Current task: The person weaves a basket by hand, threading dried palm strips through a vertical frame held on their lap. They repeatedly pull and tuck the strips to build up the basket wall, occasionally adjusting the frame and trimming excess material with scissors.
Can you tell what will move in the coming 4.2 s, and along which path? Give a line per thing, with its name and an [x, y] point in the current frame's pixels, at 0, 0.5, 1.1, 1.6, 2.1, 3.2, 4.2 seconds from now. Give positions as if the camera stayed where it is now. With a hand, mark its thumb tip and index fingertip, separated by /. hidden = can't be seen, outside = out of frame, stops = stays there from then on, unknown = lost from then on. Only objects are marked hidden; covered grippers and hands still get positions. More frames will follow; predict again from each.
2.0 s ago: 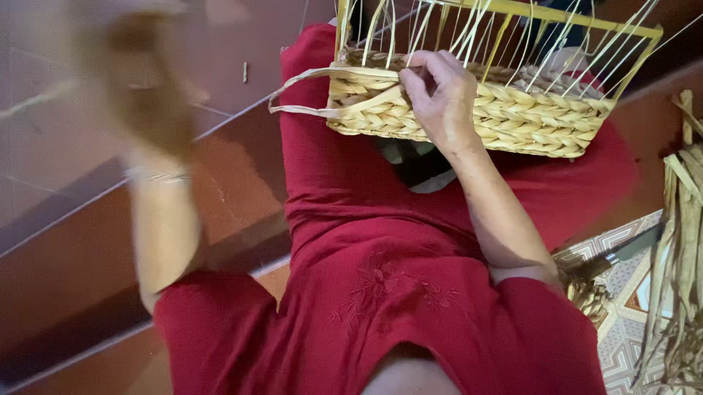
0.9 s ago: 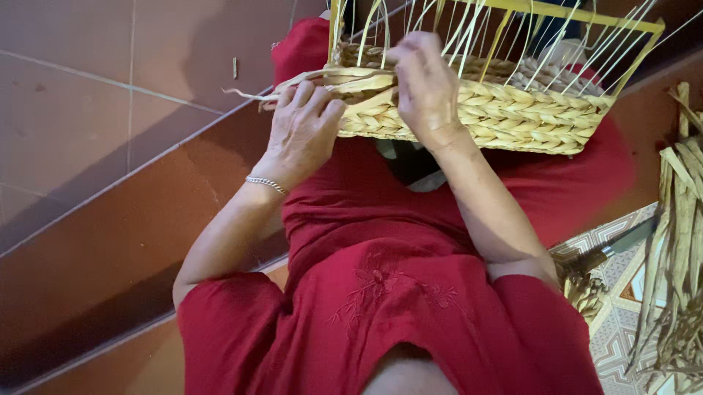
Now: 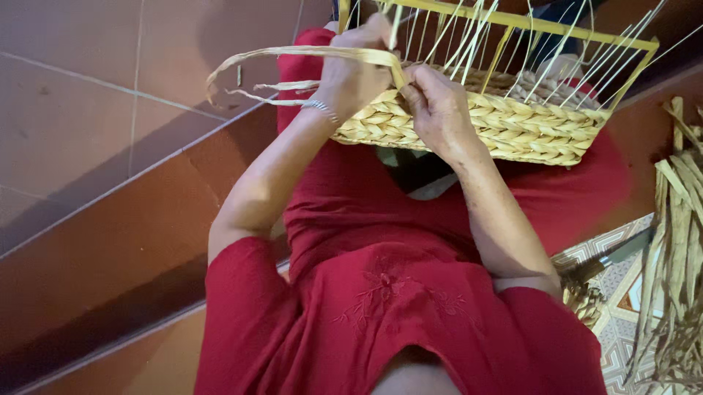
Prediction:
woven basket with yellow frame: [483, 99] [484, 102] [454, 116] [435, 107] [464, 113] [483, 100] [477, 95]
dried palm strip: hidden hidden hidden hidden [697, 133] hidden [268, 77]
left hand: [394, 54]/[383, 47] [373, 101]/[364, 77] [303, 88]/[303, 87] [297, 95]/[296, 95] [335, 102]/[333, 86] unknown
right hand: [403, 87]/[399, 83] [389, 82]/[382, 81] [439, 98]/[445, 81] unknown

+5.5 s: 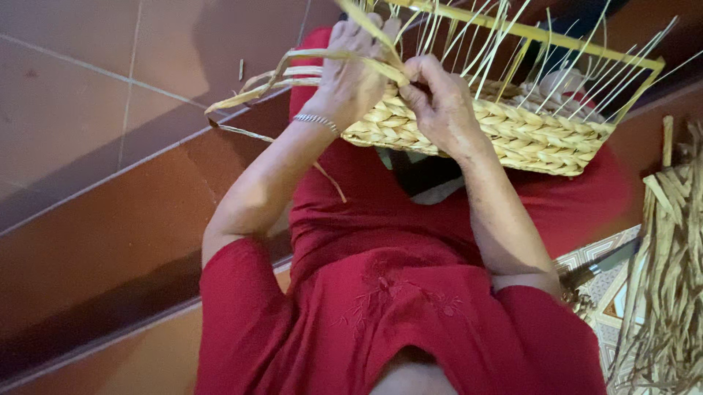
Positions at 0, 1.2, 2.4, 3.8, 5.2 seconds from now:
woven basket with yellow frame: [489, 108] [490, 106] [479, 108] [484, 104] [454, 135]
dried palm strip: [330, 55] [319, 112] [282, 58] [337, 40] [241, 94]
left hand: [387, 60]/[389, 36] [310, 86]/[308, 79] [231, 56]/[225, 51] [315, 38]/[332, 32] [152, 79]/[190, 63]
right hand: [400, 87]/[405, 80] [386, 67]/[392, 75] [362, 96]/[356, 70] [432, 86]/[428, 77] [604, 138]/[602, 145]

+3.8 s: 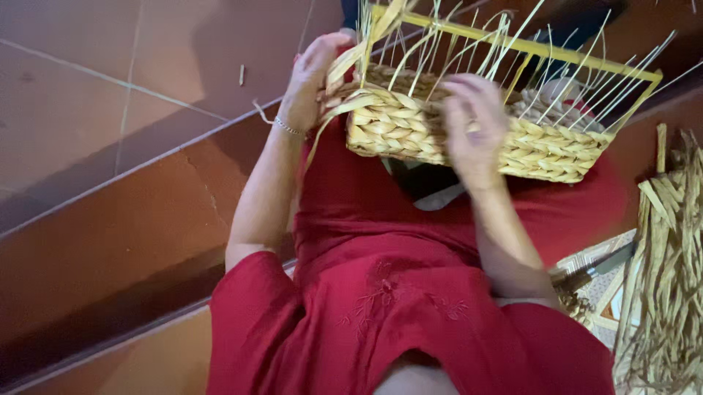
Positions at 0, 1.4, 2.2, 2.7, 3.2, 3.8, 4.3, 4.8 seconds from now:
woven basket with yellow frame: [494, 115] [471, 147] [502, 113] [489, 109] [485, 103] [455, 35] [535, 178] [517, 201]
dried palm strip: [357, 55] [256, 104] [296, 70] [302, 68] [334, 79] outside [581, 132] [568, 172]
left hand: [337, 52]/[352, 47] [172, 89]/[209, 74] [297, 58]/[302, 65] [325, 106]/[327, 124] [338, 28]/[325, 14] [329, 54]/[310, 16] [438, 215]/[430, 151] [414, 221]/[413, 215]
right hand: [449, 99]/[445, 90] [604, 148]/[603, 154] [436, 96]/[431, 89] [380, 73]/[375, 57] [360, 63]/[379, 50] [647, 5]/outside [640, 215]/[658, 193] [614, 236]/[621, 223]

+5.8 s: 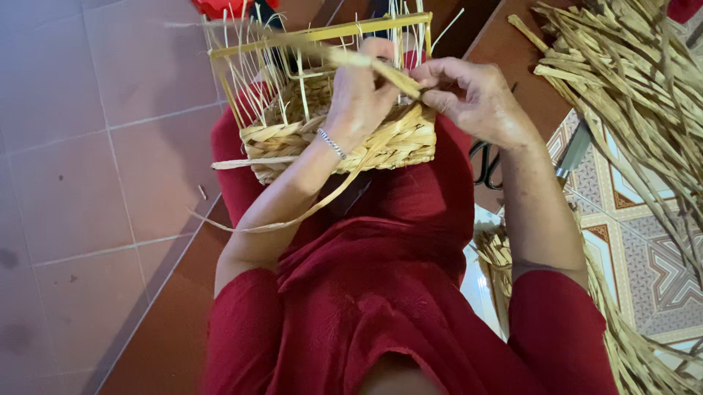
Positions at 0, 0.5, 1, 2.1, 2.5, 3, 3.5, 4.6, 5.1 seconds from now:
woven basket with yellow frame: [330, 101] [334, 100] [338, 100] [338, 113] [349, 116] [341, 103] [337, 95] stops
dried palm strip: [351, 57] [334, 100] hidden hidden hidden hidden hidden hidden hidden
dried palm strip: hidden hidden hidden [553, 76] [584, 124] [268, 148] [327, 96] [317, 112] [337, 100]
left hand: [401, 78]/[396, 54] [417, 156]/[419, 139] [356, 117]/[348, 114] [293, 126]/[283, 130] [305, 124]/[300, 108] [108, 125]/[134, 106] unknown
right hand: [422, 98]/[417, 78] [409, 98]/[406, 86] [414, 90]/[421, 92] [538, 102]/[552, 62] [487, 98]/[480, 101] [445, 97]/[442, 94] [406, 87]/[409, 74] [418, 76]/[431, 45] [402, 96]/[393, 79]

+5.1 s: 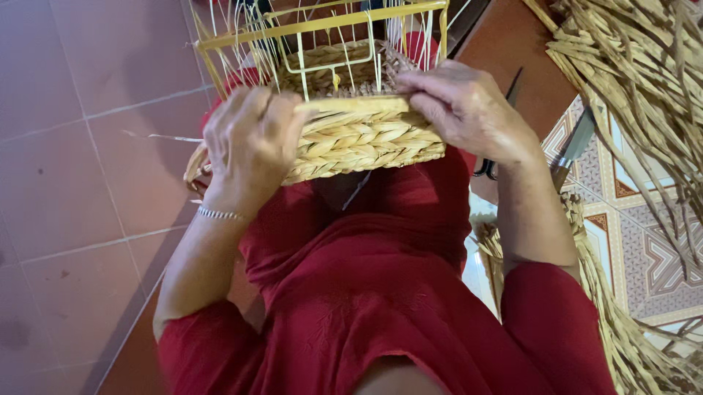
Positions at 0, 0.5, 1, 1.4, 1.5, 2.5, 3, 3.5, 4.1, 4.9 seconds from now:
woven basket with yellow frame: [335, 99] [336, 93] [336, 88] [335, 91] [337, 93] [342, 98] [337, 106] [336, 108] [334, 94] [335, 84]
dried palm strip: [335, 105] [304, 52] [310, 71] [302, 73] [340, 95] [310, 110] [319, 116] [320, 115] [292, 115] [263, 63]
left hand: [307, 106]/[292, 106] [367, 100]/[370, 86] [376, 93]/[369, 108] [382, 122]/[388, 113] [337, 103]/[335, 81] [257, 131]/[245, 133] [225, 134]/[223, 139] [223, 125]/[221, 128] [304, 164]/[304, 144] [360, 80]/[353, 72]
right hand: [406, 100]/[396, 82] [410, 87]/[413, 80] [415, 81]/[415, 76] [395, 80]/[390, 78] [397, 96]/[395, 89] [420, 69]/[417, 71] [443, 89]/[443, 84] [440, 85]/[442, 87] [388, 120]/[370, 89] [381, 92]/[379, 78]

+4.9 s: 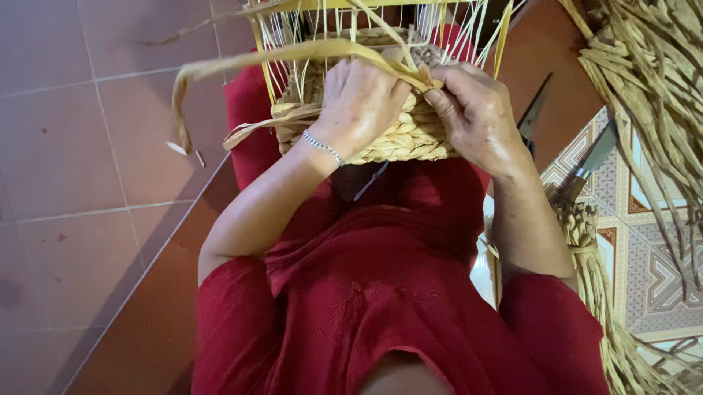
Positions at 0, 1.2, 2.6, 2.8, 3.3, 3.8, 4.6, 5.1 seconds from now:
woven basket with yellow frame: [379, 79] [385, 85] [386, 86] [385, 82] [382, 83] [380, 82] [374, 87] [371, 92]
dried palm strip: [308, 49] [376, 114] [318, 28] outside [324, 102] [352, 102] [440, 79] [520, 96]
left hand: [398, 76]/[392, 67] [363, 131]/[352, 129] [375, 117]/[382, 107] [366, 80]/[369, 86] [382, 82]/[396, 64] [369, 88]/[383, 64] [362, 96]/[361, 71] [347, 83]/[347, 82]
right hand: [424, 92]/[424, 77] [411, 86]/[414, 92] [407, 78]/[416, 63] [412, 67]/[417, 57] [369, 96]/[393, 87] [431, 67]/[437, 57] [533, 60]/[516, 61] [477, 87]/[495, 74]

